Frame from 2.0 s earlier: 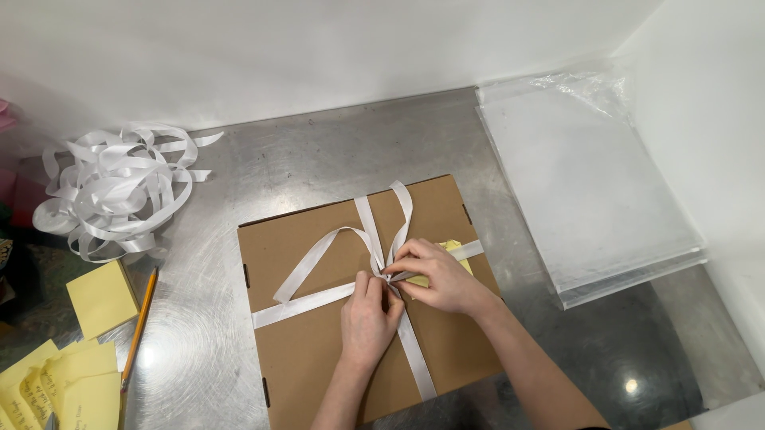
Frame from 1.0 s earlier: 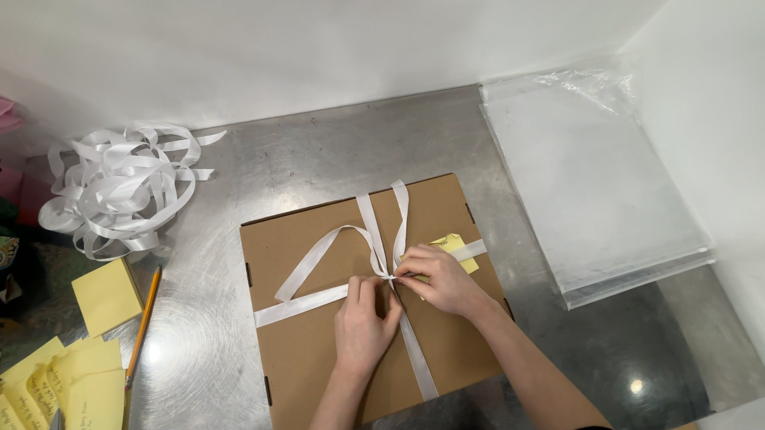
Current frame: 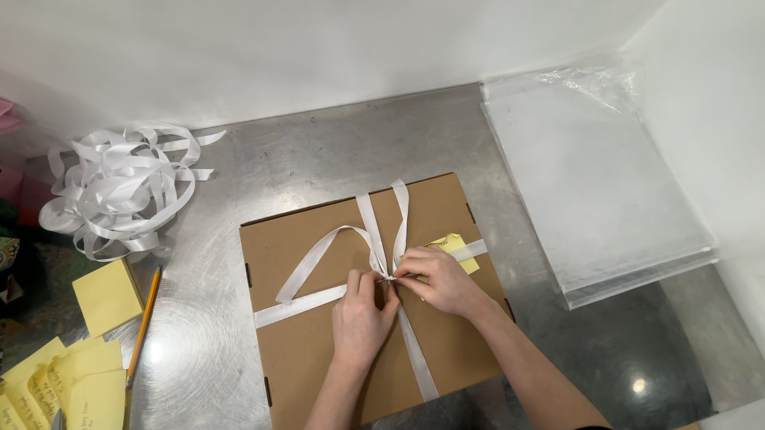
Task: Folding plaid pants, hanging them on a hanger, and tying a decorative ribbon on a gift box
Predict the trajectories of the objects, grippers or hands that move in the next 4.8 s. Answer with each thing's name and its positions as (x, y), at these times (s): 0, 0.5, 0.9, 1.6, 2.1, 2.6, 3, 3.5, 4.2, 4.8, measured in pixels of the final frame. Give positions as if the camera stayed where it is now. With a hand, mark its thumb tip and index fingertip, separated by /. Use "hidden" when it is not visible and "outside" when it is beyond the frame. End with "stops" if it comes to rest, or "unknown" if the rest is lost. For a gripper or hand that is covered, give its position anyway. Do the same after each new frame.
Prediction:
left hand: (390, 287)/(377, 283) (385, 289)/(376, 286) (387, 297)/(377, 286) (385, 293)/(378, 285) (381, 295)/(379, 285) (378, 290)/(370, 280) (384, 279)/(379, 286) (378, 273)/(375, 286) stops

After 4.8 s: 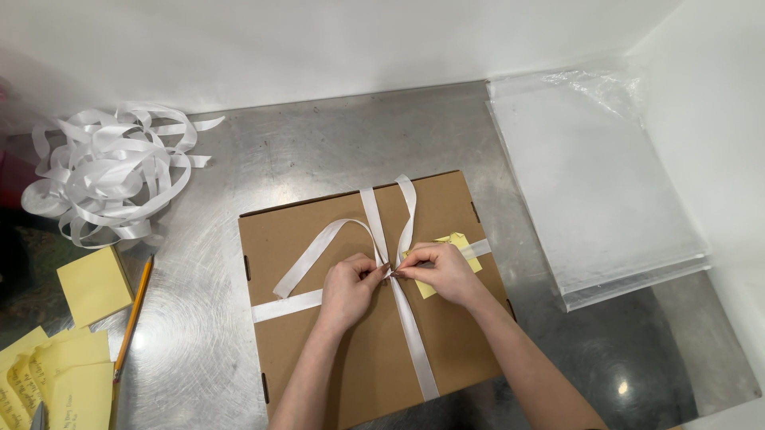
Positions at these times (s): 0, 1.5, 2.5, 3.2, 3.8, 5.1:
black-handled scissors: (39, 418) (39, 418) (39, 418) outside outside outside
left hand: (383, 271)/(382, 281) (375, 289)/(377, 287) (332, 289)/(333, 278) outside outside outside
right hand: (402, 275)/(398, 275) (404, 279)/(402, 279) (401, 269)/(397, 263) (332, 325)/(332, 329) outside outside

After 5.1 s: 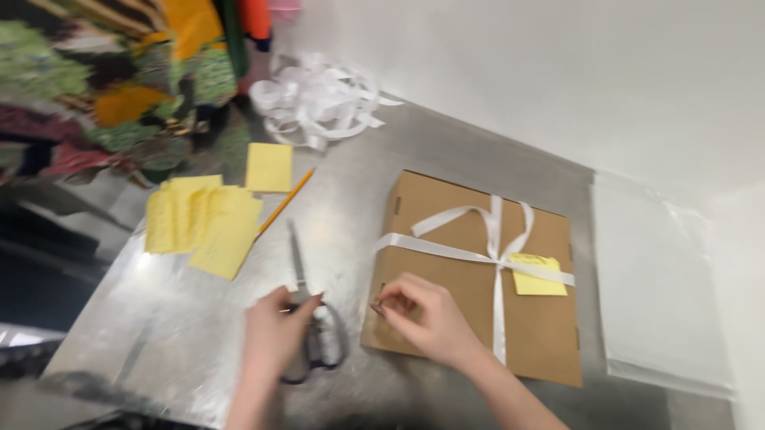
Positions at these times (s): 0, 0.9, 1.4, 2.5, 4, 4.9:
black-handled scissors: (304, 299) (602, 282) (609, 295) (617, 278) (599, 264) (599, 257)
left hand: (321, 297)/(309, 315) (556, 304)/(545, 321) (550, 300)/(549, 302) (500, 263)/(501, 261) (494, 258)/(497, 256) (496, 254)/(499, 254)
right hand: (383, 308)/(379, 306) (554, 325)/(569, 319) (560, 329)/(580, 334) (577, 317)/(574, 325) (568, 296)/(573, 310) (572, 294)/(572, 297)

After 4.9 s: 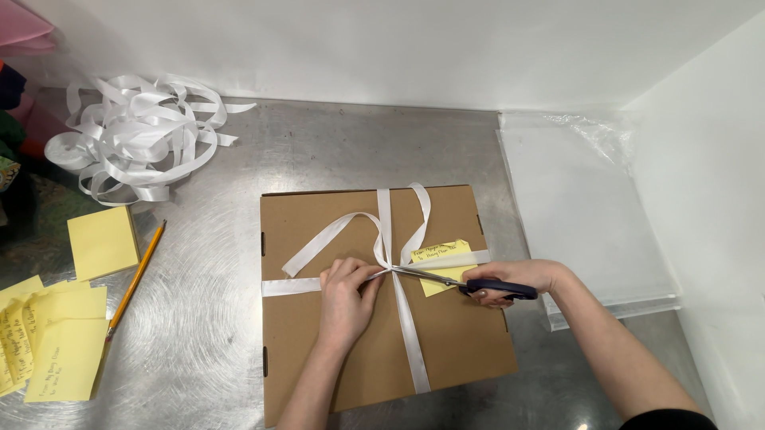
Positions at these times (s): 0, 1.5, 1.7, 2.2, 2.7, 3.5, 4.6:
left hand: (379, 277)/(382, 276) (376, 279)/(382, 278) (376, 280)/(382, 279) (378, 277)/(383, 272) (372, 255)/(379, 262) (383, 257)/(380, 256) (391, 252)/(384, 254)
right hand: (471, 298)/(475, 298) (466, 292)/(469, 297) (467, 290)/(470, 295) (470, 291)/(472, 293) (469, 293)/(475, 292) (461, 304)/(472, 289) (454, 308)/(470, 289)

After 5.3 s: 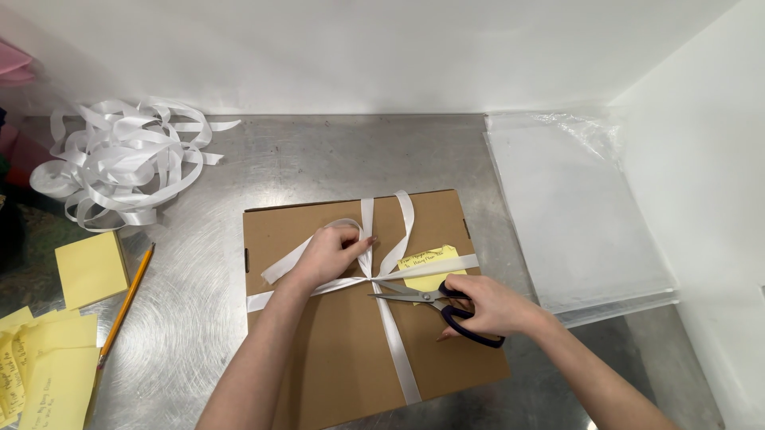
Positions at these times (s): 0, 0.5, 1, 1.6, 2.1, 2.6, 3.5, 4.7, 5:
black-handled scissors: (435, 300) (436, 300) (447, 297) (446, 299) (437, 298) (434, 297) (433, 307) (393, 350) (245, 427)
left hand: (372, 241)/(352, 256) (368, 232)/(351, 255) (353, 275)/(356, 293) (358, 287)/(364, 294) (359, 286)/(365, 292) (359, 287)/(363, 294) (354, 284)/(362, 290) (317, 342)/(324, 343) outside
right hand: (439, 339)/(460, 305) (442, 344)/(459, 306) (458, 332)/(465, 308) (454, 324)/(458, 313) (445, 316)/(452, 314) (443, 311)/(450, 315) (446, 322)/(451, 334) (399, 368)/(405, 369) (265, 425)/(299, 429)

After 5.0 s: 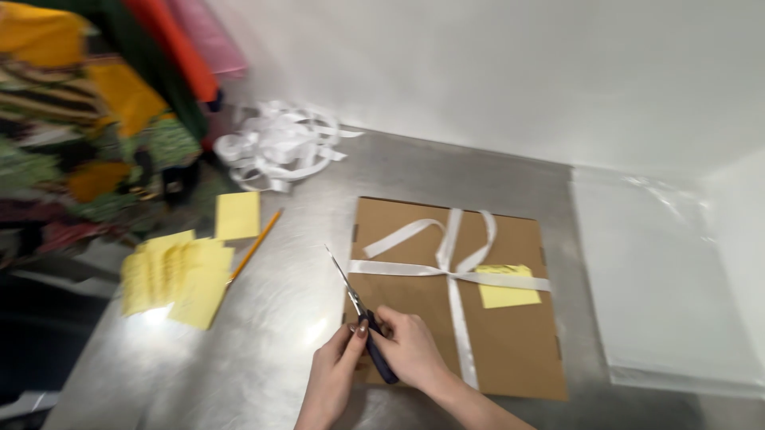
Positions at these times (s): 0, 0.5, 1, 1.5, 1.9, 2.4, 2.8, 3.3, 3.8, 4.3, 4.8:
black-handled scissors: (362, 313) (252, 337) (233, 331) (243, 313) (263, 295) (291, 285) stops
left hand: (364, 330)/(371, 345) (254, 348)/(265, 354) (222, 334)/(231, 344) (229, 320)/(209, 328) (263, 289)/(251, 293) (455, 263)/(447, 269) (455, 266)/(447, 272) (454, 268)/(448, 270) (451, 270)/(446, 272) (452, 270)/(451, 274) (454, 266)/(455, 274)
right hand: (365, 329)/(390, 338) (261, 368)/(276, 367) (364, 326)/(355, 324) (482, 273)/(474, 269) (493, 262)/(490, 260) (473, 260)/(474, 259) (474, 263)/(477, 264) (475, 265)/(477, 266) (474, 266)/(476, 266) (476, 266)/(477, 264) (479, 258)/(477, 260)

